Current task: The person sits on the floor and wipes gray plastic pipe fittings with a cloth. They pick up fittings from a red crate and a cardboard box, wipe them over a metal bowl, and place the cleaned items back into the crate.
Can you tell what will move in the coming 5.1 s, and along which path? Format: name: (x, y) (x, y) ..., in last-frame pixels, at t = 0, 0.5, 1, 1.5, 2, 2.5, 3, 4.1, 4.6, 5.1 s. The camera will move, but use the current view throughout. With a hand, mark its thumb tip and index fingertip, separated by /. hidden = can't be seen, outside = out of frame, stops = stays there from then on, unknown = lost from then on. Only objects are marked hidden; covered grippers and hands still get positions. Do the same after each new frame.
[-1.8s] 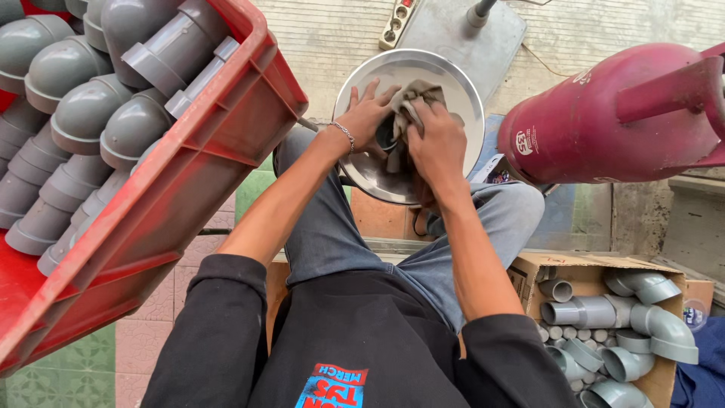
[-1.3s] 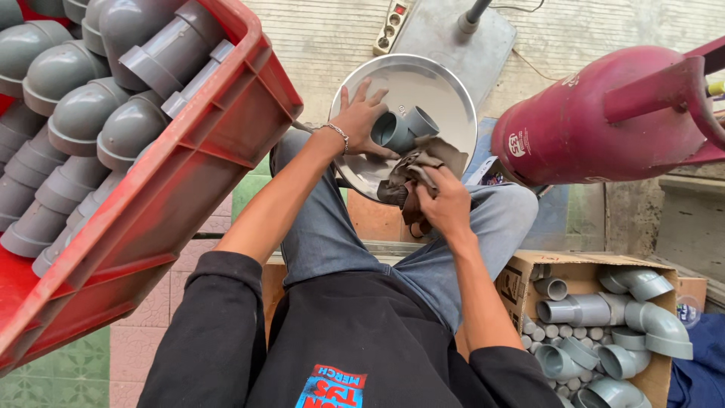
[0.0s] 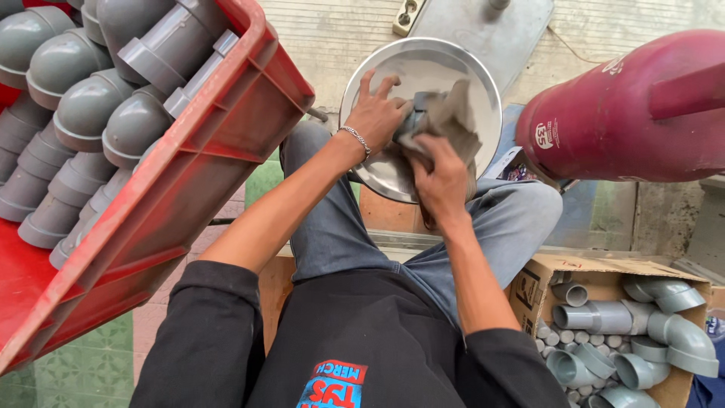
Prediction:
brown wiping cloth: (444, 127) (445, 148) (443, 150) (442, 141) (442, 146) (445, 150) (446, 156) (452, 158) (445, 161) (432, 159)
gray plastic elbow fitting: (415, 118) (423, 119) (424, 120) (419, 117) (419, 118) (416, 121) (420, 124) (429, 126) (422, 114) (421, 102)
left hand: (381, 125)/(403, 109) (401, 126)/(408, 112) (400, 152)/(408, 112) (400, 143)/(408, 110) (402, 123)/(411, 108) (402, 152)/(410, 113) (404, 119)/(415, 112) (404, 133)/(413, 120) (412, 154)/(413, 101) (406, 149)/(409, 94)
right hand: (410, 153)/(415, 139) (425, 145)/(428, 129) (435, 125)/(436, 115) (417, 123)/(417, 112) (418, 120)/(421, 112) (423, 125)/(425, 114) (428, 135)/(432, 124) (457, 125)/(459, 117) (456, 131)/(465, 122) (449, 110)/(454, 103)

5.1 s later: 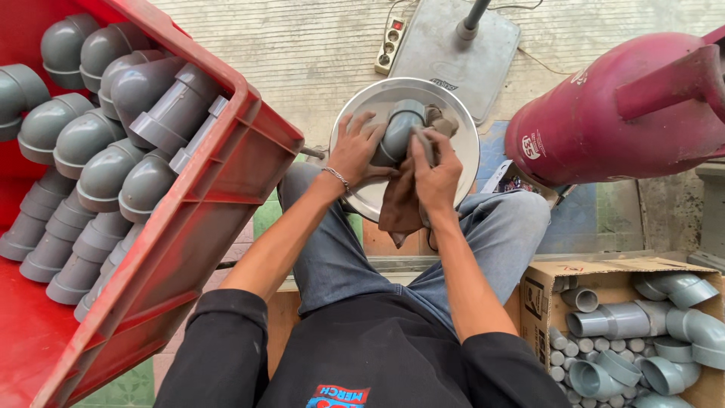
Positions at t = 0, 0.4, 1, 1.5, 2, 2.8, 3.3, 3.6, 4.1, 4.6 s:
brown wiping cloth: (410, 181) (423, 169) (420, 143) (427, 146) (428, 174) (427, 160) (426, 173) (419, 145) (412, 154) (414, 183)
gray plastic elbow fitting: (399, 131) (403, 145) (395, 141) (403, 143) (408, 146) (403, 147) (408, 148) (395, 146) (397, 139) (412, 142)
left hand: (392, 175)/(387, 126) (393, 179)/(394, 137) (389, 179)/(399, 136) stops
right hand: (418, 137)/(423, 130) (420, 123)/(426, 115) (383, 171)/(382, 158) (392, 175)/(394, 161) (433, 146)/(439, 138) (418, 142)/(422, 129) (435, 128)/(434, 115) (389, 162)/(392, 144) (390, 158)/(393, 139) (429, 151)/(436, 139)

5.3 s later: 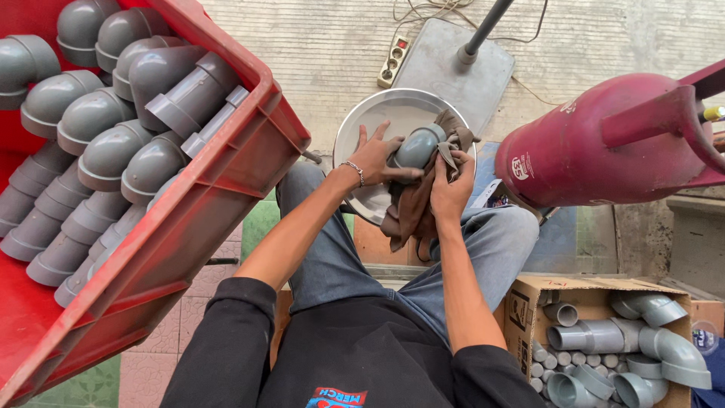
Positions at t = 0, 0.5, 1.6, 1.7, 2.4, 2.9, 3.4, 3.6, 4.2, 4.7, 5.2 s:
brown wiping cloth: (421, 190) (412, 196) (410, 189) (413, 192) (409, 189) (409, 190) (418, 188) (416, 191) (448, 161) (440, 154) (436, 148)
gray plastic elbow fitting: (418, 147) (416, 150) (399, 139) (402, 142) (406, 140) (407, 143) (404, 146) (408, 149) (415, 144) (407, 151) (392, 156)
left hand: (419, 178)/(403, 143) (424, 161)/(410, 137) (404, 143)/(394, 122) (406, 142)/(397, 120) (408, 144)/(402, 124) (412, 148)/(404, 125) (407, 149)/(399, 129) (415, 148)/(399, 133) (422, 172)/(388, 143) (417, 180)/(391, 147) (372, 178)/(375, 134)
right hand: (448, 153)/(454, 152) (436, 163)/(440, 159) (414, 153)/(416, 142) (420, 161)/(422, 155) (410, 151)/(410, 142) (417, 152)/(419, 142) (417, 148)/(422, 135) (426, 158)/(429, 150) (451, 154)/(458, 138) (426, 116)/(428, 107) (415, 121)/(415, 102)

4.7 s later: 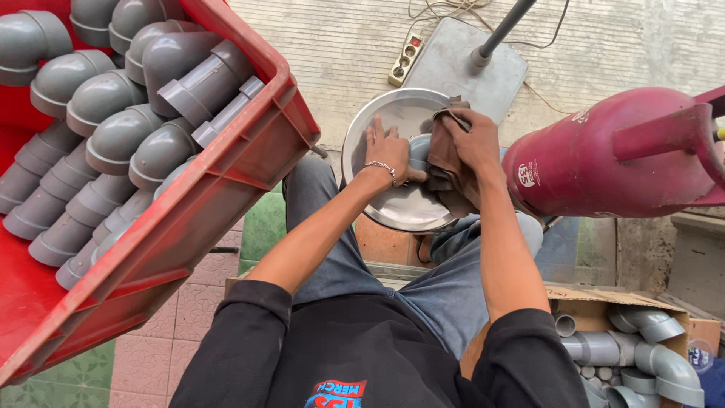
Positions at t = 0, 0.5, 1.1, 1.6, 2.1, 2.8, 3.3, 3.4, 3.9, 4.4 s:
gray plastic elbow fitting: (419, 152) (404, 156) (386, 157) (237, 133) (17, 186) (74, 218) (86, 213) (89, 212) (99, 212) (99, 212)
left hand: (428, 182)/(403, 147) (382, 177)/(388, 133) (381, 180)/(379, 140) (250, 171)/(221, 117) (43, 217)/(3, 192) (84, 247)/(63, 231) (86, 239)/(78, 225) (91, 236)/(81, 225) (80, 209)/(69, 179) (261, 162)/(258, 129)
right hand: (442, 118)/(444, 109) (431, 123)/(433, 103) (390, 183)/(379, 144) (267, 176)/(218, 110) (55, 207)/outside (104, 231)/(70, 203) (115, 216)/(92, 202) (117, 216)/(91, 200) (115, 197)/(76, 180) (264, 162)/(255, 120)

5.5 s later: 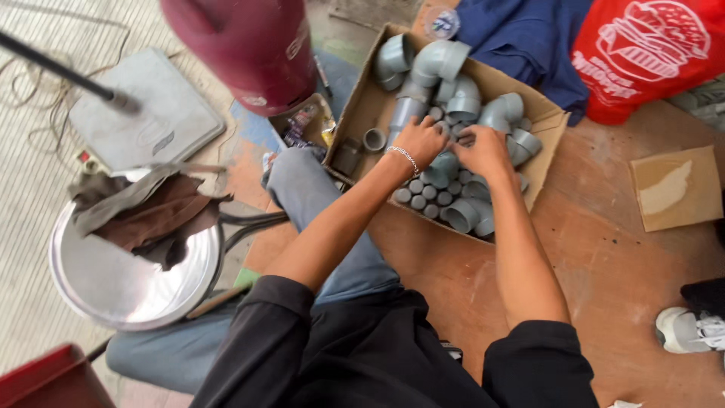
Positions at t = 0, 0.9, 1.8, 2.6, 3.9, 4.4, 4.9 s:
brown wiping cloth: (147, 210) (147, 210) (147, 210) (131, 190) (175, 229) (178, 228) (173, 232)
gray plastic elbow fitting: (439, 170) (435, 170) (148, 240) (130, 283) (126, 279) (133, 272) (141, 265)
left hand: (438, 145)/(441, 139) (420, 155)/(426, 153) (192, 253)/(140, 215) (155, 293)/(110, 285) (153, 294)/(113, 266) (156, 287)/(123, 260) (143, 276)/(128, 253)
right hand: (448, 143)/(458, 134) (423, 168)/(446, 163) (168, 250)/(142, 218) (124, 217)/(91, 195) (132, 256)/(121, 238) (130, 258)/(115, 249) (117, 265)/(105, 253)

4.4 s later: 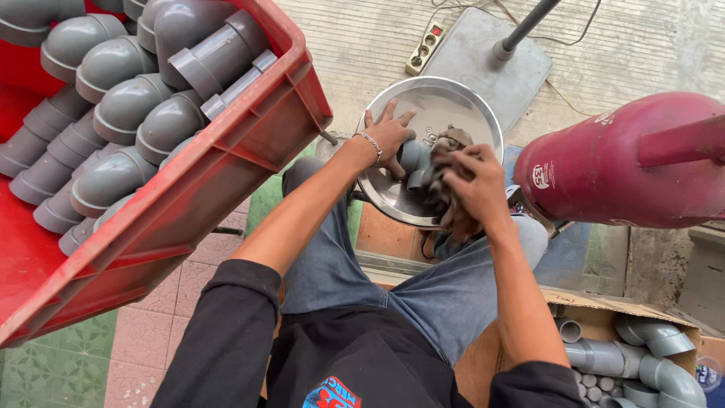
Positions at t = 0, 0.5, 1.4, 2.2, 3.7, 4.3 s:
brown wiping cloth: (451, 179) (447, 176) (443, 169) (448, 174) (431, 161) (442, 161)
left hand: (400, 180)/(414, 141) (401, 160)/(416, 139) (396, 159)/(412, 145) (399, 152)/(422, 145) (399, 174)/(418, 139) (404, 172)/(424, 132)
right hand: (446, 172)/(450, 156) (439, 163)/(444, 148) (440, 147)/(444, 136) (451, 161)/(454, 148) (429, 165)/(429, 149) (445, 175)/(447, 155)

